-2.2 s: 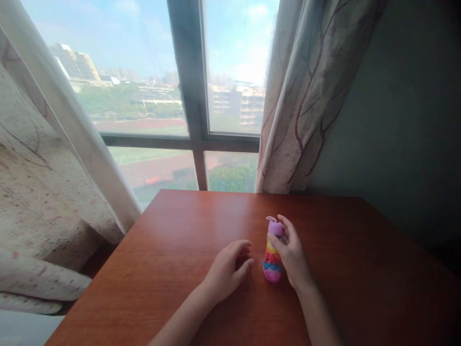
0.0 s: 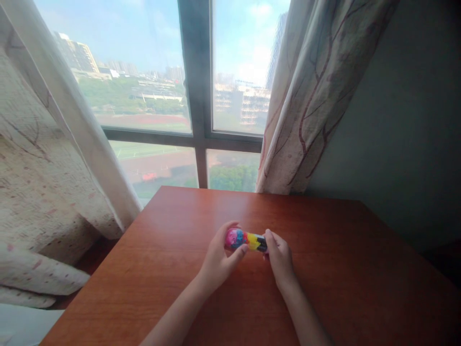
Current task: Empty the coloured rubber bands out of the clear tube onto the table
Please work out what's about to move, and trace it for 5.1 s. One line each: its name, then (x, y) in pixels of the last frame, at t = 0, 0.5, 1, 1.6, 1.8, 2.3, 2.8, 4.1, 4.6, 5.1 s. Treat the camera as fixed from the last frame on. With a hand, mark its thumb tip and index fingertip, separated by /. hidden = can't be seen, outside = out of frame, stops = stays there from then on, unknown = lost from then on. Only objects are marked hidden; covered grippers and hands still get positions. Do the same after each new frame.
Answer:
clear tube of coloured rubber bands: (246, 240) (236, 236) (238, 235) (234, 235) (238, 233) (232, 233) (234, 229) (232, 232) (231, 227) (188, 202)
pink cap with loop: (269, 245) (264, 237) (263, 237) (260, 241) (264, 240) (258, 240) (261, 238) (260, 244) (258, 244) (240, 245)
left hand: (245, 245)/(238, 225) (234, 229)/(231, 232) (237, 237)/(229, 218) (232, 228)/(227, 218) (239, 237)/(228, 216) (230, 226)/(230, 227) (235, 232)/(229, 223) (241, 238)/(236, 230) (241, 237)/(234, 226) (195, 207)/(188, 200)
right hand: (267, 230)/(262, 245) (258, 234)/(256, 235) (258, 233)/(255, 234) (253, 237)/(253, 235) (260, 233)/(255, 234) (250, 240)/(251, 234) (255, 235)/(254, 232) (255, 236)/(249, 240) (252, 238)/(248, 238) (236, 237)/(234, 238)

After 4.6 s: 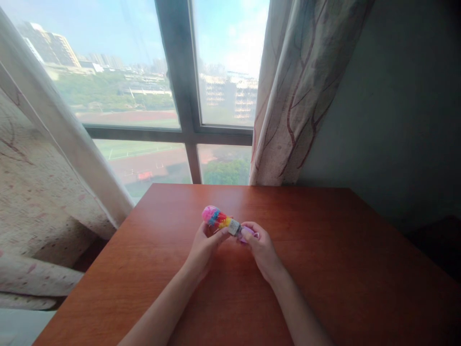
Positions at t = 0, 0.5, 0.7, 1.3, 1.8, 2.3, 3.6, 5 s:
clear tube of coloured rubber bands: (221, 220) (177, 199) (161, 204) (160, 206) (168, 207) (167, 207) (157, 205) (153, 207)
pink cap with loop: (248, 235) (232, 237) (208, 228) (194, 216) (197, 220) (197, 222) (194, 224) (191, 224)
left hand: (231, 229)/(225, 219) (184, 203)/(178, 196) (170, 209)/(164, 197) (172, 212)/(162, 203) (178, 215)/(169, 204) (178, 212)/(168, 205) (168, 206)/(159, 204) (164, 208)/(156, 206)
right hand: (241, 229)/(239, 230) (227, 230)/(226, 230) (201, 225)/(201, 225) (186, 215)/(188, 216) (190, 217)/(190, 218) (194, 221)/(190, 223) (183, 222)/(183, 224) (182, 224)/(179, 225)

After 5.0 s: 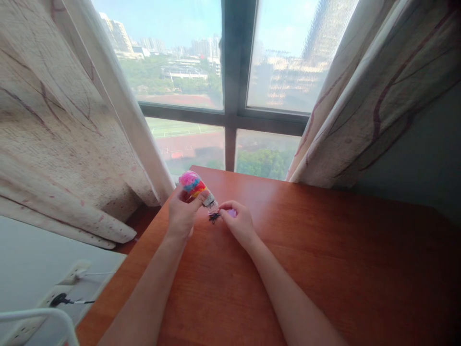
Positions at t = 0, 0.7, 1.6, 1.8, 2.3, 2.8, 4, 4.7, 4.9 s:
clear tube of coloured rubber bands: (197, 188) (205, 191) (204, 190) (204, 190) (196, 189) (188, 173) (197, 187) (192, 190) (194, 191)
pink cap with loop: (230, 212) (232, 210) (231, 208) (231, 208) (230, 206) (211, 182) (229, 199) stops
left hand: (209, 192)/(199, 187) (215, 193)/(208, 191) (213, 191)/(206, 189) (215, 192)/(206, 189) (208, 189)/(198, 187) (192, 171)/(193, 172) (205, 187)/(200, 186) (201, 189)/(194, 189) (203, 191)/(196, 190)
right hand: (222, 211)/(218, 210) (218, 204)/(218, 206) (217, 202)/(216, 201) (218, 203)/(217, 202) (229, 209)/(224, 194) (214, 183)/(208, 178) (225, 199)/(222, 191) (206, 200)/(208, 205) (211, 204)/(207, 205)

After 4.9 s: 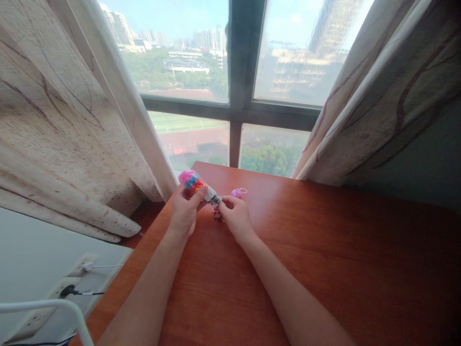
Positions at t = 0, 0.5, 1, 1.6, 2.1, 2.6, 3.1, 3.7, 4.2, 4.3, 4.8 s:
clear tube of coloured rubber bands: (199, 187) (193, 192) (200, 196) (201, 193) (195, 194) (190, 196) (187, 202) (199, 203) (186, 209) (185, 211) (171, 209)
left hand: (209, 187)/(201, 187) (201, 192)/(195, 191) (204, 191)/(203, 195) (212, 193)/(203, 192) (207, 197)/(198, 194) (201, 197)/(194, 195) (193, 198)/(190, 200) (202, 201)/(203, 203) (196, 209)/(191, 206) (195, 212)/(189, 208) (182, 207)/(173, 205)
right hand: (217, 202)/(213, 202) (220, 218)/(216, 212) (215, 235)/(210, 206) (213, 220)/(213, 207) (223, 224)/(218, 221) (212, 232)/(211, 233) (210, 236)/(208, 236) (202, 246)/(204, 214) (200, 233)/(197, 221) (199, 232)/(197, 224) (206, 232)/(209, 231)

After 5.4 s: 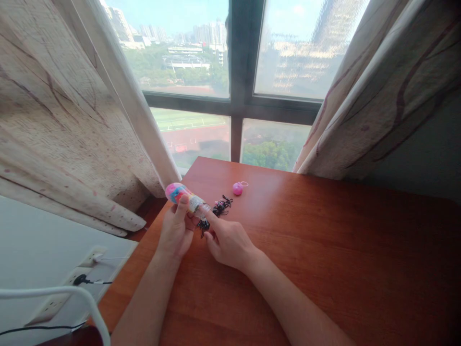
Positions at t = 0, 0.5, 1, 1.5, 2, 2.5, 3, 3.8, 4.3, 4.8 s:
clear tube of coloured rubber bands: (188, 201) (213, 192) (209, 191) (208, 193) (194, 196) (196, 195) (199, 194) (198, 194) (205, 196) (194, 192)
left hand: (189, 196)/(191, 197) (221, 188)/(215, 189) (219, 188)/(210, 188) (222, 196)/(209, 190) (207, 194)/(196, 194) (210, 197)/(199, 196) (208, 193)/(202, 192) (207, 192)/(202, 189) (213, 192)/(207, 191) (205, 190)/(197, 188)
right hand: (209, 236)/(200, 208) (216, 222)/(216, 201) (231, 208)/(230, 206) (227, 213)/(223, 207) (227, 225)/(221, 219) (231, 219)/(223, 218) (228, 225)/(217, 221) (225, 221)/(219, 203) (226, 213)/(223, 208) (225, 215)/(221, 201)

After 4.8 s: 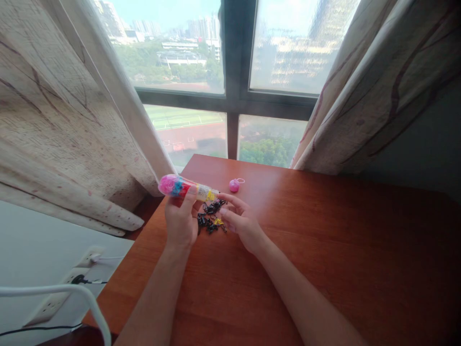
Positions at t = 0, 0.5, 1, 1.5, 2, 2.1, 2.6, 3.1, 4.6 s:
clear tube of coloured rubber bands: (188, 189) (194, 190) (184, 187) (192, 188) (179, 190) (179, 190) (186, 190) (173, 190) (192, 193)
left hand: (199, 187)/(191, 185) (207, 186)/(200, 187) (199, 183)/(188, 183) (207, 188)/(197, 186) (189, 186)/(181, 185) (190, 186)/(185, 185) (196, 187)/(189, 187) (178, 183)/(175, 185) (192, 186)/(195, 192)
right hand: (220, 212)/(216, 198) (209, 215)/(207, 197) (218, 203)/(215, 192) (212, 211)/(206, 196) (217, 213)/(210, 199) (217, 215)/(209, 195) (206, 223)/(201, 197) (210, 218)/(204, 203) (195, 238)/(195, 197)

